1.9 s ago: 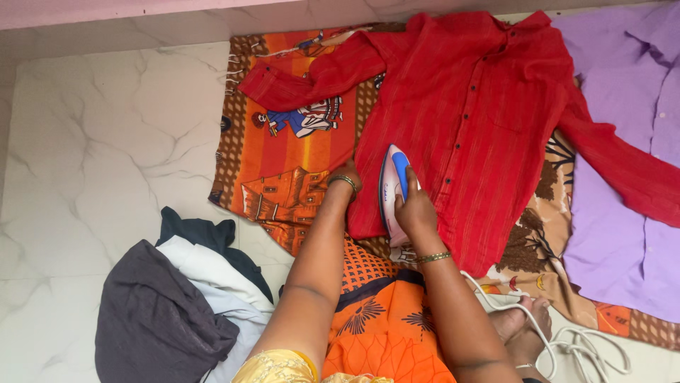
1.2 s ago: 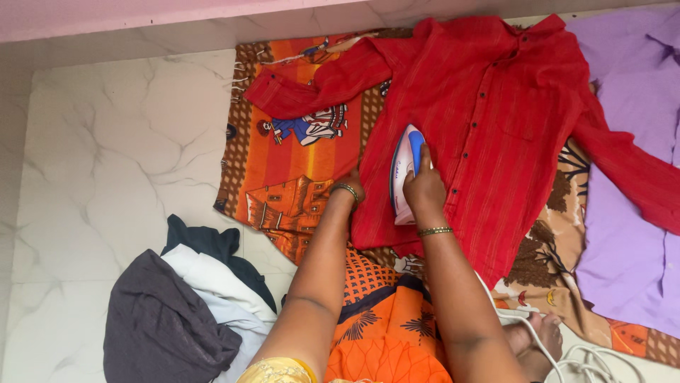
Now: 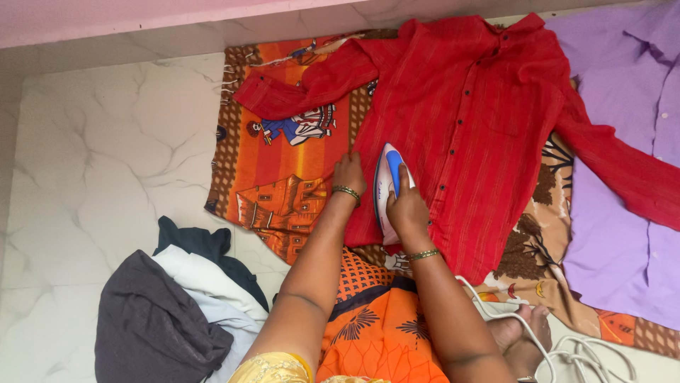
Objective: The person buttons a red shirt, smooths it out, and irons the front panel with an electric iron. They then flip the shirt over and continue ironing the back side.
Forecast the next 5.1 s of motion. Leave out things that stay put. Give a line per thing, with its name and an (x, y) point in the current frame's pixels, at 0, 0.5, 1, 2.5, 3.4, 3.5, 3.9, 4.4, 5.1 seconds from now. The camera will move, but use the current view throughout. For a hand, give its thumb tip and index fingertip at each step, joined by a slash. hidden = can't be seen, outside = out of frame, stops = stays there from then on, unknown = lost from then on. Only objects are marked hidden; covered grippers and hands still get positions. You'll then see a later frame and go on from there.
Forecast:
white and blue electric iron: (392, 193) (394, 199) (446, 212) (476, 214) (487, 184) (484, 192) (476, 208) (492, 171) (480, 201)
left hand: (357, 176)/(356, 157) (360, 184)/(363, 169) (405, 211)/(403, 182) (420, 228)/(426, 200) (423, 228)/(427, 202) (422, 227)/(426, 201) stops
right hand: (392, 194)/(405, 164) (392, 199)/(408, 168) (452, 219)/(478, 187) (478, 216)/(506, 191) (492, 182)/(523, 156) (488, 191)/(517, 165) (483, 210)/(508, 183) (500, 168)/(528, 142) (486, 202)/(511, 174)

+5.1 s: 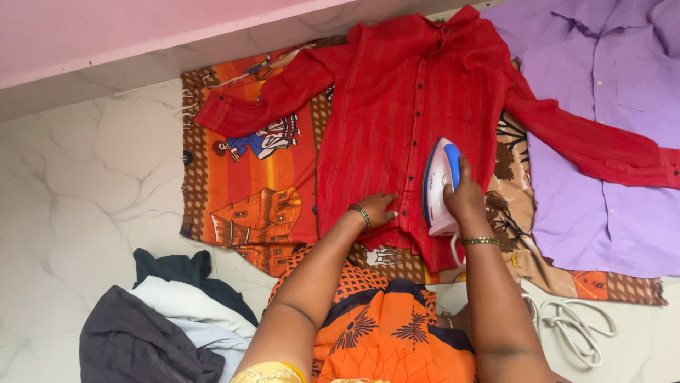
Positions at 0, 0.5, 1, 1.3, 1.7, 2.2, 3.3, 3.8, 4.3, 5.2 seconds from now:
white and blue electric iron: (443, 185) (444, 177) (449, 154) (448, 164) (443, 194) (448, 168) (441, 202) (450, 167) (453, 159) (445, 183)
right hand: (448, 185)/(466, 156) (451, 177)/(469, 149) (457, 151)/(478, 123) (456, 161)/(476, 131) (449, 196)/(468, 167) (456, 165)/(477, 137) (449, 206)/(465, 176) (456, 163)/(476, 136) (459, 156)/(479, 127) (453, 185)/(469, 155)

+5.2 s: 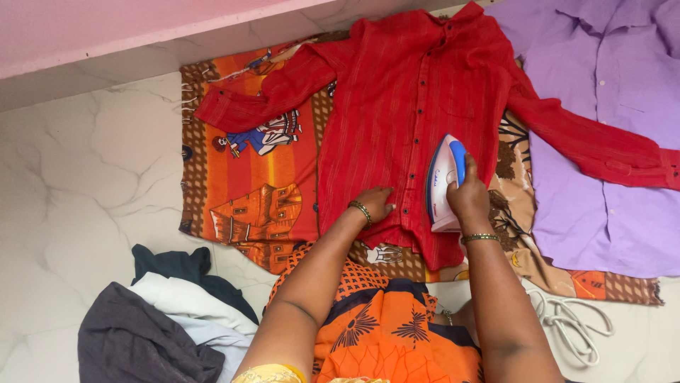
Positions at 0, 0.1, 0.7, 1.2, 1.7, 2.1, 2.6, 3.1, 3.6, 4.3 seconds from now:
white and blue electric iron: (446, 182) (448, 174) (450, 171) (445, 193) (449, 175) (451, 164) (463, 220) outside outside (642, 258)
left hand: (394, 206)/(391, 187) (393, 206)/(390, 187) (394, 206)/(390, 187) (394, 205)/(391, 188) (393, 204)/(389, 187) (392, 203)/(388, 187) (388, 203)/(382, 187) (397, 214)/(389, 195) (416, 241)/(410, 223) (414, 226)/(405, 214)
right hand: (455, 184)/(472, 154) (456, 173)/(475, 145) (457, 170)/(475, 140) (451, 194)/(468, 163) (456, 174)/(473, 145) (458, 162)/(475, 131) (466, 211)/(489, 176) (662, 222)/outside (677, 236)/outside (584, 234)/(619, 245)

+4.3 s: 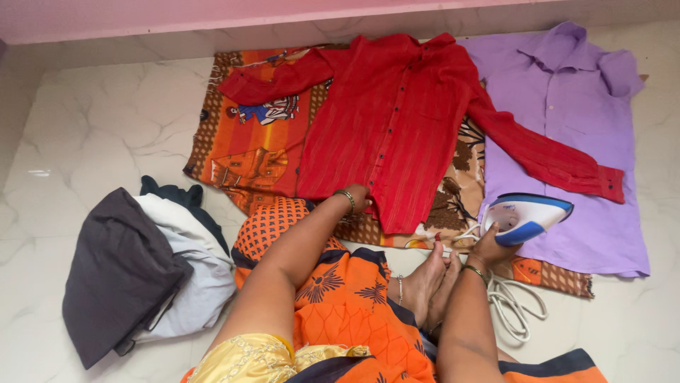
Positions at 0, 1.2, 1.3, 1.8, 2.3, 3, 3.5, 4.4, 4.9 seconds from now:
red striped long-sleeve shirt: (390, 122) (402, 123) (401, 115) (421, 167) (406, 202) (212, 175) (105, 215) (337, 158) (350, 172)
left hand: (370, 203)/(366, 196) (360, 151)/(363, 146) (377, 173)/(383, 168) (343, 141)/(361, 157) (296, 122)/(312, 115) (213, 106)/(217, 101) (238, 129)/(230, 123) (411, 157)/(413, 147) (277, 140)/(252, 130)
right hand: (500, 219)/(526, 230) (399, 194)/(426, 182) (373, 192)/(401, 165) (428, 184)/(439, 174) (425, 244)/(440, 228) (320, 302)/(313, 262) (269, 296)/(253, 277) (380, 247)/(374, 235) (429, 179)/(446, 171)

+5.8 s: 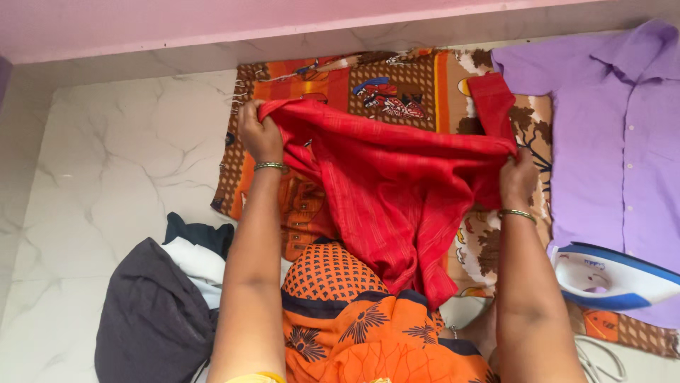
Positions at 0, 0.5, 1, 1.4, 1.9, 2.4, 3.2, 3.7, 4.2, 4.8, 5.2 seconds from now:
red striped long-sleeve shirt: (393, 181) (458, 221) (452, 148) (416, 159) (423, 163) (425, 160) (424, 160) (431, 156) (421, 159) (416, 126) (457, 114)
left hand: (262, 115)/(263, 107) (93, 136)/(81, 136) (251, 36)/(239, 11) (354, 154)/(332, 143) (376, 207)/(362, 207) (382, 227)/(382, 228) (394, 239)/(394, 240) (371, 209)/(382, 205) (363, 230)/(368, 218) (345, 123)/(352, 126) (322, 116)/(326, 114)

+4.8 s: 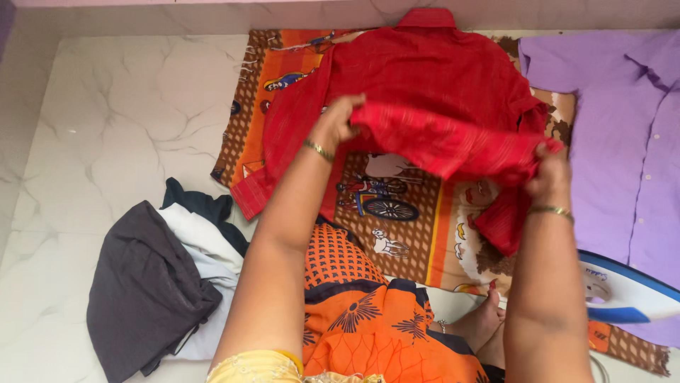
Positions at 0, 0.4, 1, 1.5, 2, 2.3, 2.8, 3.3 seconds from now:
red striped long-sleeve shirt: (436, 106) (484, 94) (435, 150) (441, 154) (446, 161) (442, 161) (440, 157) (444, 154)
left hand: (364, 97)/(370, 100) (342, 85)/(347, 84) (349, 206)/(340, 192) (365, 189)/(344, 178) (358, 190)/(346, 177) (367, 184)/(349, 172) (359, 173)/(352, 173) (376, 213)/(368, 204)
right hand: (542, 141)/(539, 134) (648, 109)/(644, 83) (488, 247)/(503, 239) (519, 244)/(526, 247) (637, 211)/(652, 209) (561, 202)/(579, 200) (505, 236)/(518, 233) (485, 261)/(496, 255)

